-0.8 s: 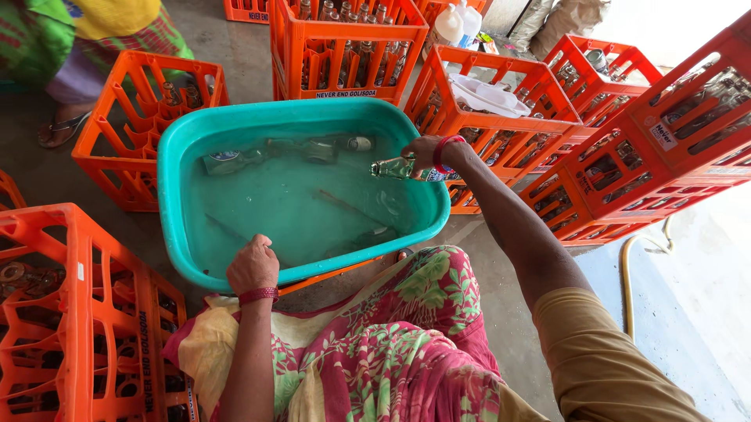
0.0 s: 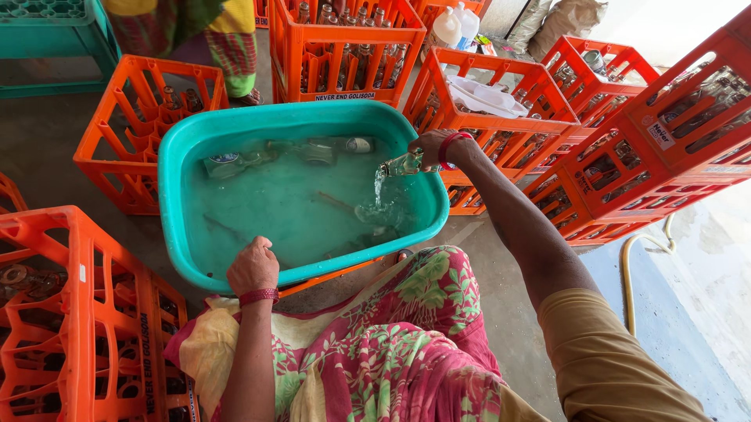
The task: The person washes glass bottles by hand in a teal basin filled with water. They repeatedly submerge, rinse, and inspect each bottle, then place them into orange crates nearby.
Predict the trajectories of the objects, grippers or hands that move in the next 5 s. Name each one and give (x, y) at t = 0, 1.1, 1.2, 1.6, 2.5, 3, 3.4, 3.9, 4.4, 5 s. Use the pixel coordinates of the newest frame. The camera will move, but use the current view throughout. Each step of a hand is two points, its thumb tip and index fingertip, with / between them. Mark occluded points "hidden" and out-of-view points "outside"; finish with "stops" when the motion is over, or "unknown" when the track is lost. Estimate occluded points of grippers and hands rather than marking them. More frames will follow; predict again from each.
clear glass soda bottle: (412, 163) (415, 154) (415, 153) (416, 146) (399, 148) (343, 160) (238, 265) outside hidden hidden
left hand: (263, 249)/(265, 243) (263, 246)/(266, 241) (263, 246)/(266, 241) (265, 243)/(267, 238) (320, 198)/(314, 185) (328, 169)/(320, 161) unknown
right hand: (429, 174)/(411, 155) (431, 161)/(417, 147) (432, 159)/(418, 146) (434, 149)/(419, 133) (414, 135)/(398, 129) (358, 162)/(341, 146) (226, 221)/(198, 173) (368, 226)/(356, 205) (385, 244)/(376, 233) (243, 270)/(239, 272)

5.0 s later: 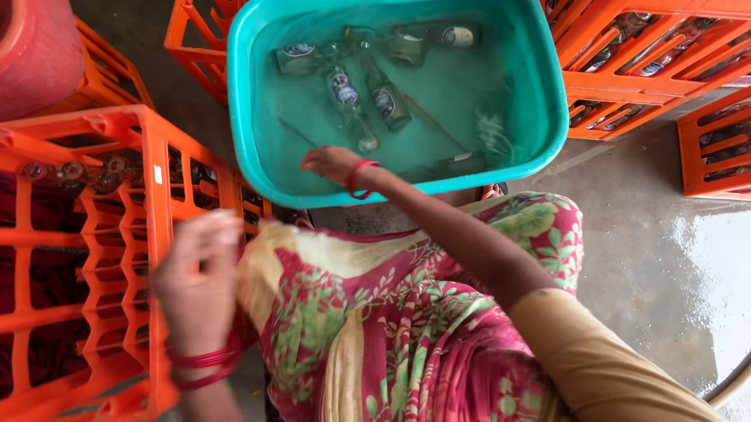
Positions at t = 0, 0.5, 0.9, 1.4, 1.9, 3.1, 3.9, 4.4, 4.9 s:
left hand: (230, 238)/(224, 222) (397, 259)/(392, 250) (414, 277)/(414, 274) (364, 159)/(368, 151) (298, 86)/(298, 71) (311, 87)/(315, 73) (251, 92)/(248, 78) (240, 90)/(235, 76) (243, 92)/(238, 77)
right hand: (311, 169)/(307, 170) (499, 63)/(485, 61) (661, 125)/(674, 92) (533, 65)/(529, 49) (504, 53)/(507, 24) (522, 79)/(547, 38) (589, 85)/(584, 77) (319, 116)/(314, 120) outside/(341, 12)

